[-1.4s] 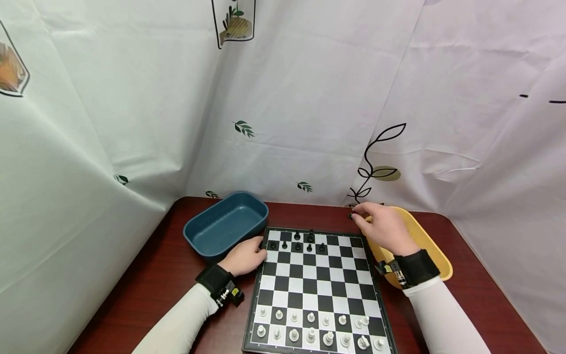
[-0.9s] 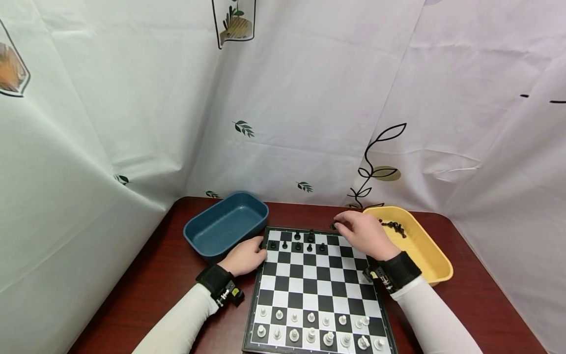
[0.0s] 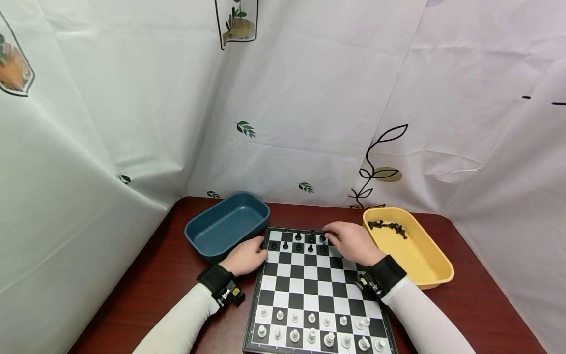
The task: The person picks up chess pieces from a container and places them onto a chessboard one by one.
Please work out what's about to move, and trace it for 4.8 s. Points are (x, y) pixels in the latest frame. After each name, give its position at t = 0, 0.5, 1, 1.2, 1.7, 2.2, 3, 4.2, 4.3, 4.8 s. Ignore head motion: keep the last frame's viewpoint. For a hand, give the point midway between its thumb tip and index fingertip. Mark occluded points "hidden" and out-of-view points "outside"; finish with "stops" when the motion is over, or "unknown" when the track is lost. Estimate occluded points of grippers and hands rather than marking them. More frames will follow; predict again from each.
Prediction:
right hand: (326, 235) (326, 236) (327, 237) (327, 236) (327, 237) (325, 237) (350, 222) (389, 219) (390, 221) (392, 227)

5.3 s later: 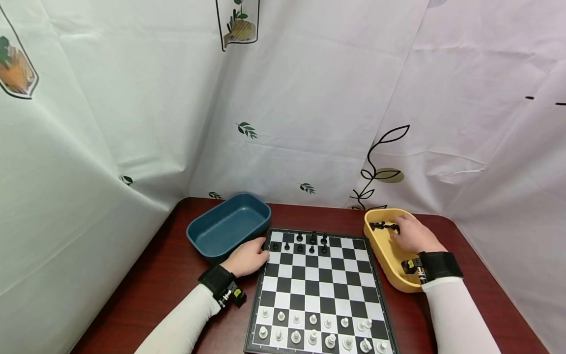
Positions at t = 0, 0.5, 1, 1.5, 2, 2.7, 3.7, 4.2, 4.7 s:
black chess pawn: hidden hidden (396, 233) (396, 236) (395, 239) (392, 235) (385, 226) (372, 218) (357, 227)
right hand: (396, 230) (397, 237) (399, 238) (406, 242) (404, 242) (398, 240) (391, 226) (378, 219) (361, 227)

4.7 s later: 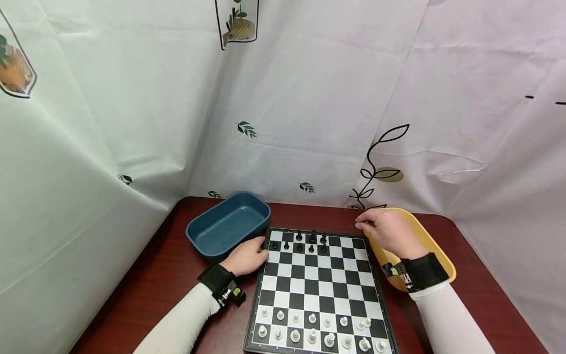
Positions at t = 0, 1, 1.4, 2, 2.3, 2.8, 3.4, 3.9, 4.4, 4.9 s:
black chess pawn: (356, 226) (336, 248) stops
right hand: (361, 226) (339, 249) (338, 252) (335, 251) (341, 245) (361, 230) (387, 224) (393, 228) (398, 238) (397, 242)

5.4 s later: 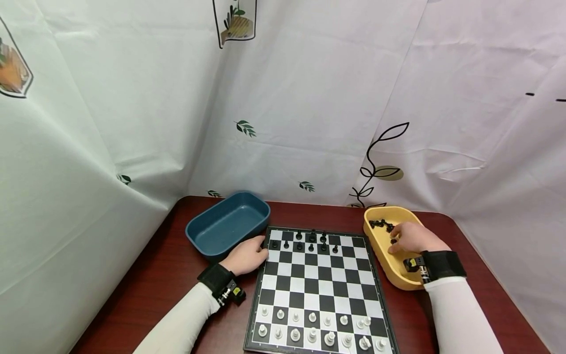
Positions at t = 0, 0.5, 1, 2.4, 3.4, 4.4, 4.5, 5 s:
black chess rook: (394, 241) (393, 243) (391, 241) (385, 218) (334, 213) (283, 228) (280, 229) (275, 231)
right hand: (396, 247) (399, 249) (394, 248) (390, 218) (336, 213) (284, 230) (281, 230) (279, 232)

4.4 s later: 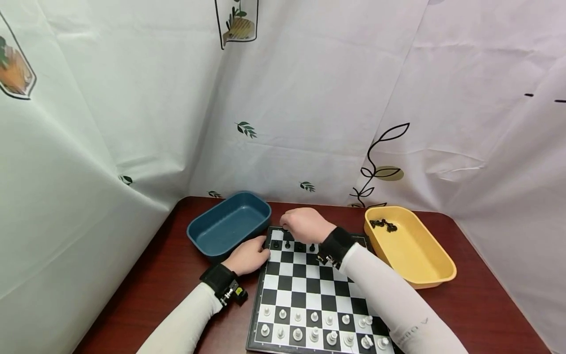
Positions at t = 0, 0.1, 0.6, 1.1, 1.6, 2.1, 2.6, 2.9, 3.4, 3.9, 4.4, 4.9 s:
right hand: (285, 230) (283, 230) (280, 232) (278, 234) (278, 230) (303, 216) (341, 211) (363, 207) (382, 208) (392, 216) (394, 228) (394, 237)

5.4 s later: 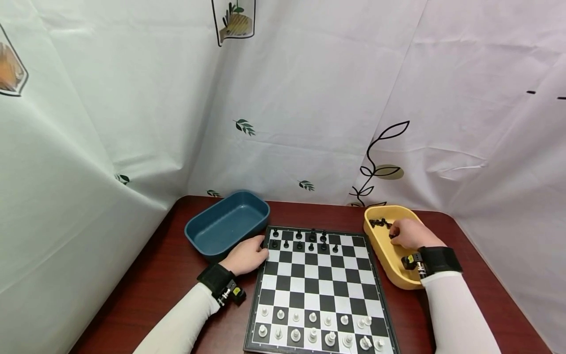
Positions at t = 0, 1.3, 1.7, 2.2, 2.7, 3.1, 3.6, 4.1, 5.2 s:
black chess knight: (393, 235) (391, 229) (390, 221) (384, 212) (361, 207) (337, 207) (320, 209) (304, 215) (286, 233)
right hand: (397, 241) (394, 234) (393, 225) (387, 215) (365, 209) (341, 209) (323, 212) (307, 217) (286, 235)

